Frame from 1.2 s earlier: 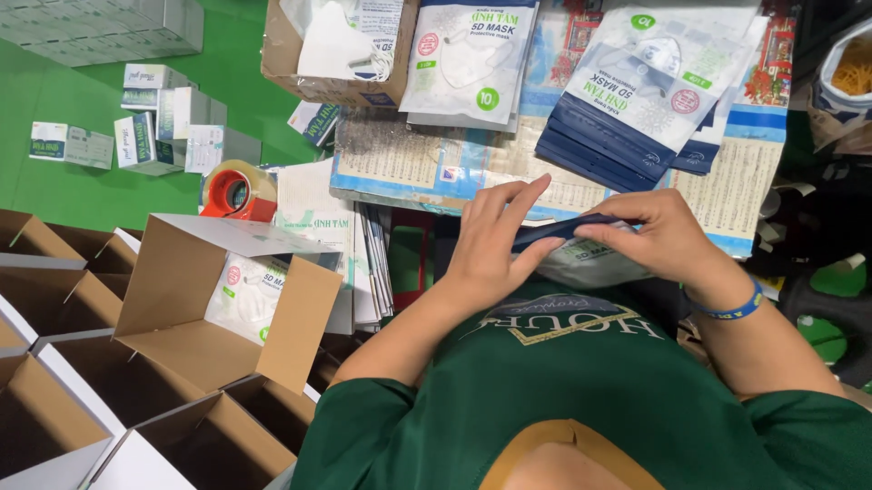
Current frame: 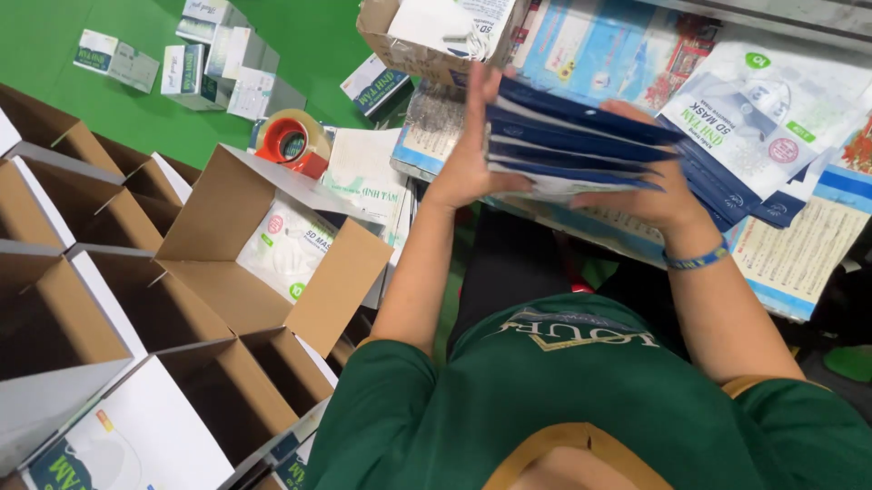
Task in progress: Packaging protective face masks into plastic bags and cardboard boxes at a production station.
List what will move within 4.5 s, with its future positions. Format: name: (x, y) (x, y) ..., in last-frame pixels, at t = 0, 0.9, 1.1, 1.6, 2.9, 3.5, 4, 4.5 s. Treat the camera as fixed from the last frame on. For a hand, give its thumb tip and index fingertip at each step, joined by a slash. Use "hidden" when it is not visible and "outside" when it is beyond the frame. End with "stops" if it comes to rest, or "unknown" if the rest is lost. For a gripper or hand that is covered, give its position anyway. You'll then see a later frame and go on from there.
stack of bagged face masks: (579, 140) (286, 258) (230, 271) (278, 248) hidden hidden hidden hidden
white cardboard mask box: (272, 252) (272, 252) (272, 252) (272, 252) (286, 262) (287, 253) (291, 239) (310, 243)
red tape dispenser with tape roll: (290, 143) (290, 143) (290, 143) (290, 143) (290, 143) (290, 143) (278, 176) (311, 151)
left hand: (536, 194)/(476, 63) (209, 277)/(177, 216) (188, 265)/(183, 250) (263, 250)/(252, 226) (372, 336)/(344, 264) (301, 274)/(237, 261) (273, 269)/(254, 251) (284, 260)/(269, 241)
right hand: (576, 194)/(609, 107) (538, 255)/(506, 221) (516, 264)/(486, 237) (441, 226)/(430, 208) (327, 215)/(311, 204) (305, 231)/(304, 213) (297, 212)/(299, 192) (253, 136)/(280, 140)

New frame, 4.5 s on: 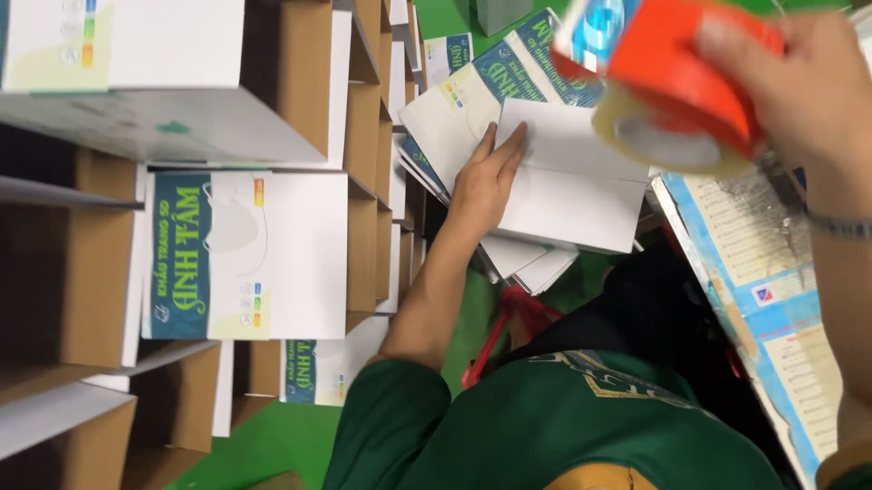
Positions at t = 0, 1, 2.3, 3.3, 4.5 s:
white cardboard mask box: (572, 174) (574, 184) (576, 189) (611, 161) (611, 179)
red tape dispenser with tape roll: (668, 84) (639, 157) (617, 170) (773, 218) (576, 61)
left hand: (519, 156)/(525, 126) (476, 107)/(490, 126) (500, 163)/(478, 110) (514, 152)/(500, 95) (532, 172)/(519, 125)
right hand: (704, 44)/(694, 64) (642, 159)/(680, 145) (586, 158)/(660, 162) (761, 195)/(822, 217) (657, 187)/(718, 135)

